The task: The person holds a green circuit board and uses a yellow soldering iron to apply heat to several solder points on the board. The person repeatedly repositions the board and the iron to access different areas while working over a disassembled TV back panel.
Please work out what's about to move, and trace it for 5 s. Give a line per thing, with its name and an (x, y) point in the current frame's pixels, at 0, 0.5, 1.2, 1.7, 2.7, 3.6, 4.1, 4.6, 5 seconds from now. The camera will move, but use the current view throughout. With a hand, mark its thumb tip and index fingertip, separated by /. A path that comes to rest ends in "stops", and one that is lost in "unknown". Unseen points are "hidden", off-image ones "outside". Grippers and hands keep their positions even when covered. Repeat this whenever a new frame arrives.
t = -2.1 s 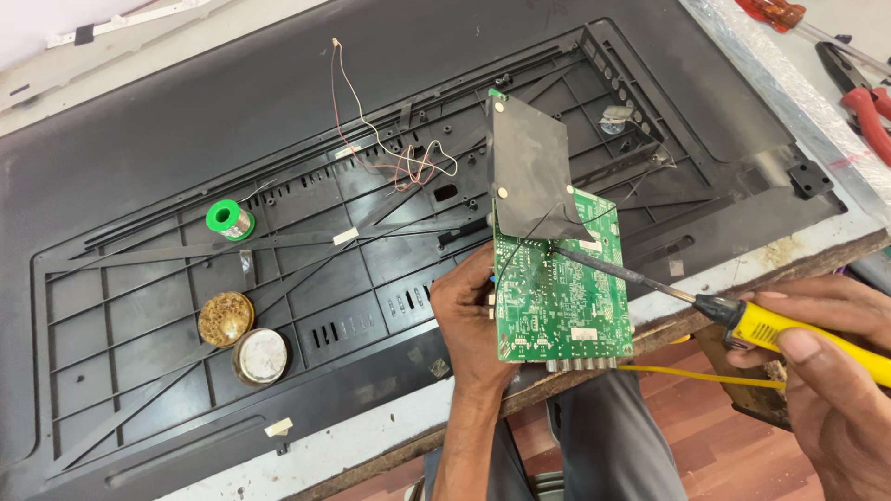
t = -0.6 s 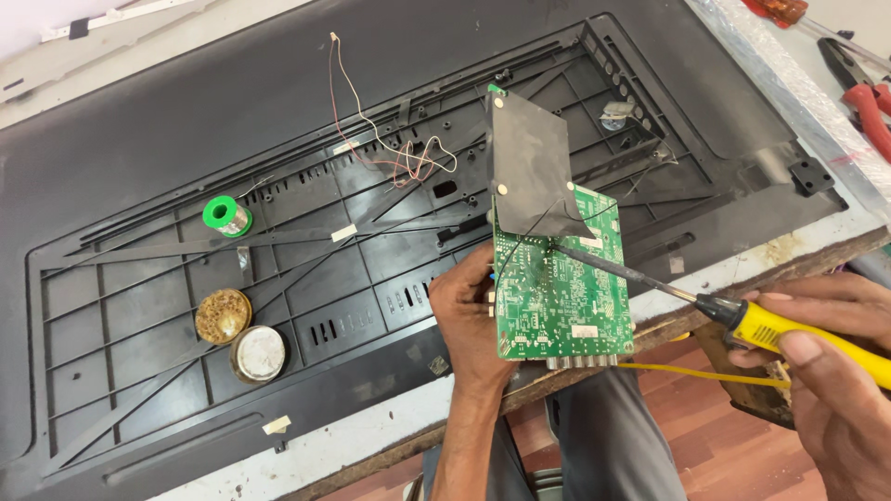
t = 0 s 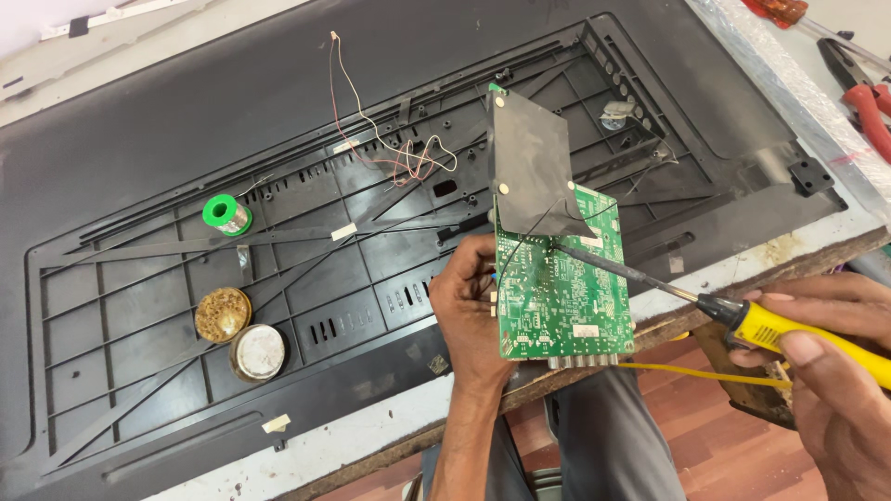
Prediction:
green circuit board with black insulating sheet: (554, 246) (554, 246) (554, 247) (555, 245) (555, 245) (564, 246) (564, 255) (715, 236) (714, 217)
yellow soldering iron: (749, 321) (748, 319) (750, 319) (750, 322) (752, 319) (812, 344) (693, 272) (872, 253) (863, 237)
left hand: (541, 268)/(524, 251) (543, 268)/(523, 249) (544, 269)/(521, 252) (542, 267)/(522, 250) (544, 268)/(524, 249) (550, 270)/(517, 242) (564, 290)/(535, 257) (673, 277)/(668, 241) (673, 266)/(675, 247)
right hand: (805, 336)/(779, 307) (810, 338)/(781, 308) (808, 337)/(781, 308) (809, 343)/(784, 310) (808, 340)/(782, 304) (812, 363)/(792, 317) (583, 430)/(688, 299) (807, 334)/(872, 265) (833, 317)/(887, 252)

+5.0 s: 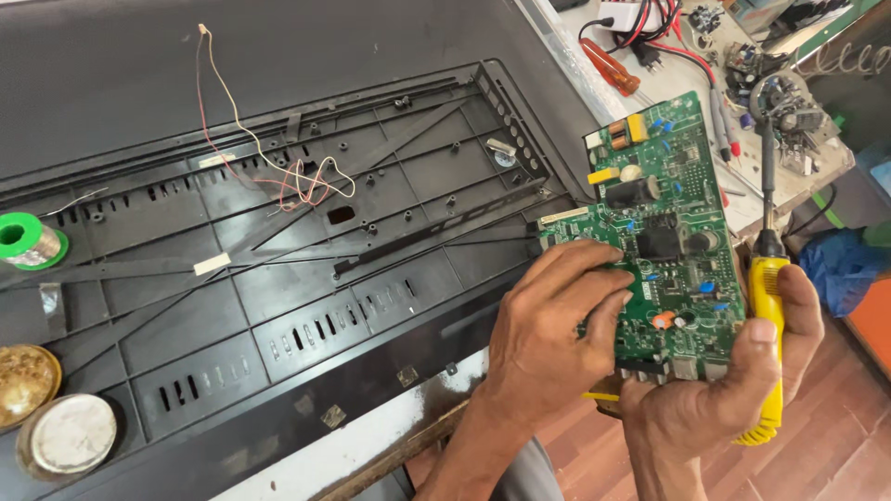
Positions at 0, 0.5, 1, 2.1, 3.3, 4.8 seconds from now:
green circuit board with black insulating sheet: (651, 250) (650, 254) (658, 262) (830, 302) (812, 274) (754, 298)
yellow soldering iron: (768, 267) (769, 270) (762, 296) (874, 292) (889, 290) outside
left hand: (619, 297)/(623, 279) (615, 292)/(618, 270) outside (779, 253)/(775, 254) outside outside
right hand: (763, 338)/(780, 279) (721, 331)/(764, 284) (673, 349)/(775, 305) (768, 354)/outside (771, 332)/(885, 294) (864, 367)/outside

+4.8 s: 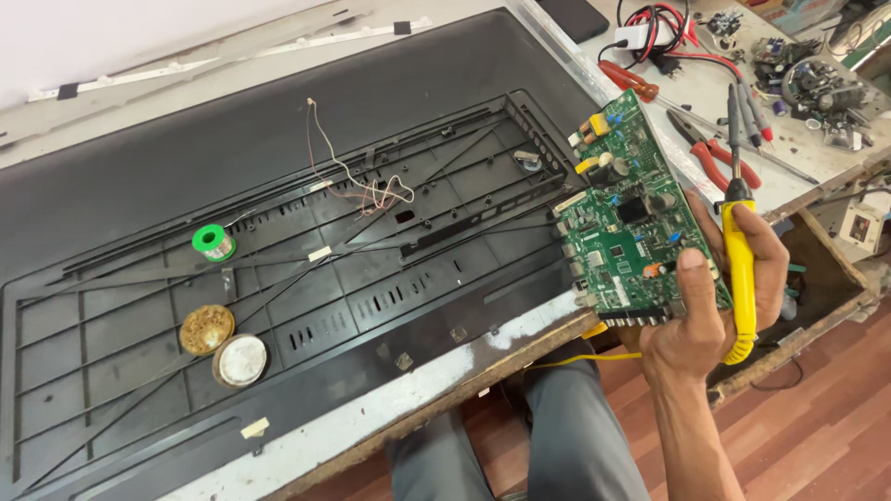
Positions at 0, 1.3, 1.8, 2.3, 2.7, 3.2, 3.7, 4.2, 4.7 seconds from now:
green circuit board with black insulating sheet: (633, 223) (647, 217) (636, 215) (622, 210) (614, 209) (612, 210) (600, 203) (606, 200) (578, 217)
yellow soldering iron: (738, 209) (749, 207) (732, 199) (713, 193) (704, 192) (700, 190) (684, 172) (707, 171) (805, 253)
small metal wire cutter: hidden (566, 421) (584, 246) (582, 236) (581, 234) (580, 233) (567, 229) (566, 228) (556, 233)
left hand: (488, 436)/(491, 422) (578, 435)/(563, 395) (588, 265)/(566, 225) (578, 254)/(566, 219) (557, 244)/(565, 216) (551, 240)/(561, 218) (552, 247)/(551, 216) stops
right hand: (695, 255)/(738, 213) (704, 254)/(751, 213) (686, 247)/(732, 209) (675, 244)/(720, 201) (665, 245)/(710, 204) (660, 242)/(703, 205) (676, 234)/(688, 191) (732, 246)/(697, 191) (850, 290)/(820, 250)

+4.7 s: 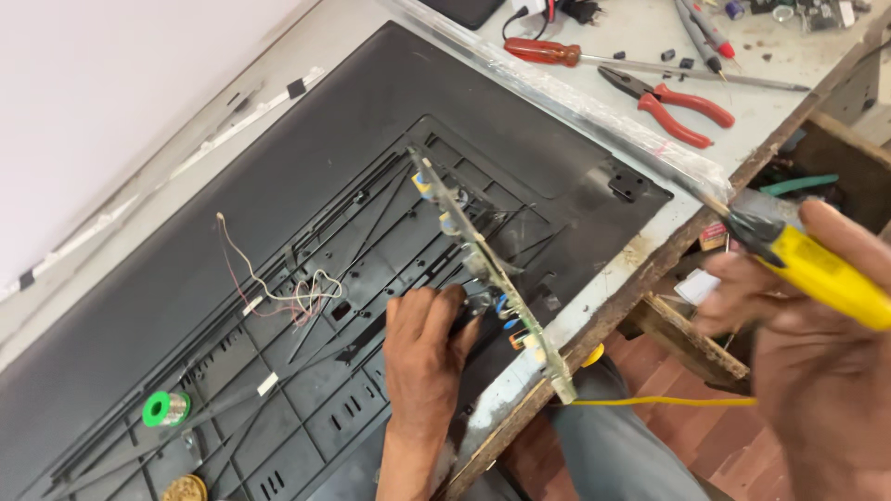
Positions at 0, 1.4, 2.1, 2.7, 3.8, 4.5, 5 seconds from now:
green circuit board with black insulating sheet: (494, 276) (487, 320) (485, 321) (482, 318) (490, 317) (527, 264) (554, 245)
yellow soldering iron: (787, 248) (664, 325) (653, 327) (652, 328) (654, 328) (640, 327) (684, 266)
small metal wire cutter: (475, 303) (456, 294) (454, 295) (449, 295) hidden (479, 287) (455, 300)
left hand: (481, 323)/(461, 293) (471, 327)/(464, 310) (473, 328)/(461, 307) (471, 325)/(455, 318) (456, 331)/(444, 301) (470, 310)/(463, 283) (456, 299)/(450, 291)
right hand: (855, 301)/(812, 232) (702, 307)/(652, 310) (690, 308)/(639, 314) (688, 311)/(641, 311) (691, 312)/(649, 311) (601, 366)/(636, 332) (654, 298)/(692, 271)

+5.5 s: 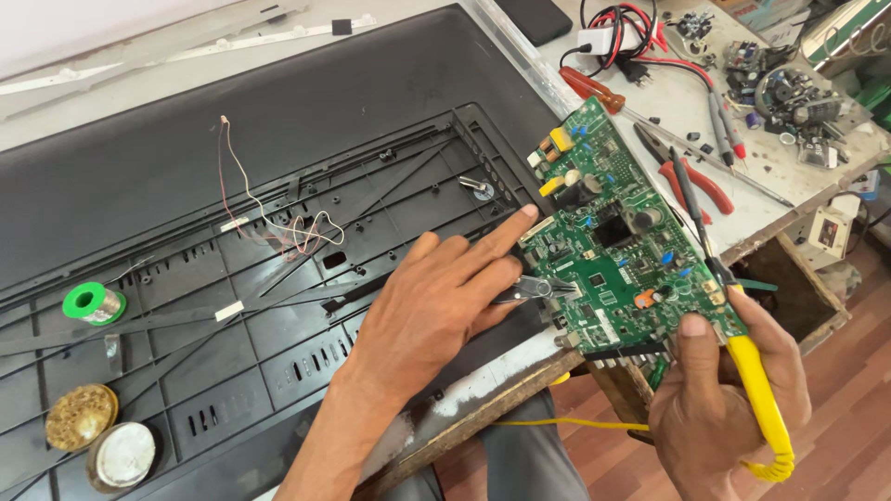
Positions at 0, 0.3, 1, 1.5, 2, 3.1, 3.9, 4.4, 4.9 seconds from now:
green circuit board with black insulating sheet: (620, 244) (623, 241) (626, 266) (642, 264) (623, 263) (560, 274) (452, 322) (446, 327) (442, 326)
yellow soldering iron: (729, 298) (731, 304) (734, 341) (757, 337) (732, 321) (655, 351) (650, 446) (592, 413) (595, 398)
small metal wire cutter: (528, 289) (529, 406) hidden hidden hidden (328, 334) stops
left hand: (509, 314)/(499, 288) (513, 410)/(506, 364) outside/(498, 454) (432, 413)/(413, 374) (441, 368)/(406, 319) (552, 380)/(501, 289) (427, 340)/(396, 322) (418, 340)/(396, 336) (415, 338)/(394, 340)
right hand: (699, 319)/(731, 304) (701, 318)/(740, 302) (695, 343)/(736, 320) (714, 339)/(760, 318) (698, 333)/(738, 311) (584, 393)/(649, 362) (681, 452)/(657, 408) (636, 434)/(608, 397) (635, 407)/(600, 375)

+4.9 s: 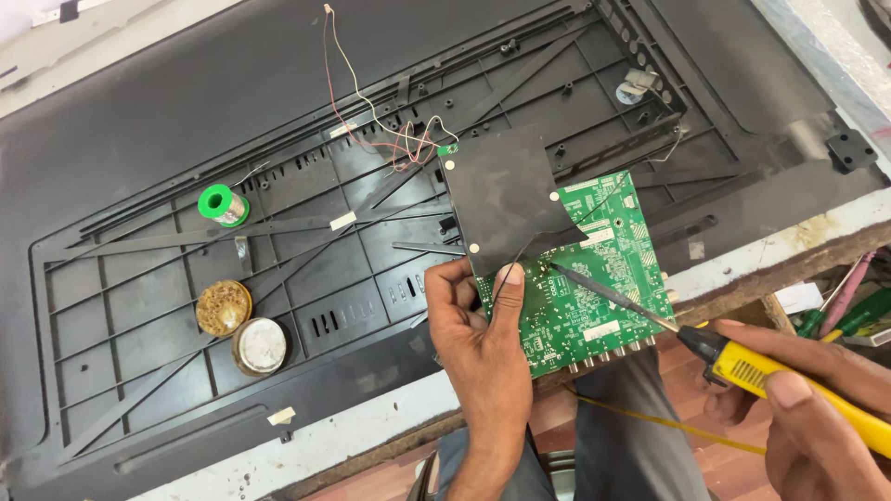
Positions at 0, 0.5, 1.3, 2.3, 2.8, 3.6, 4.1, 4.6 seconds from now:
yellow soldering iron: (728, 359) (716, 356) (719, 354) (720, 344) (721, 340) (728, 288) (718, 347) (701, 352)
right hand: (787, 378)/(738, 333) (770, 372)/(728, 329) (770, 370)/(729, 325) (779, 353)/(735, 315) (780, 347)/(734, 312) (788, 273)/(726, 282) (754, 360)/(732, 320) (728, 370)/(727, 329)

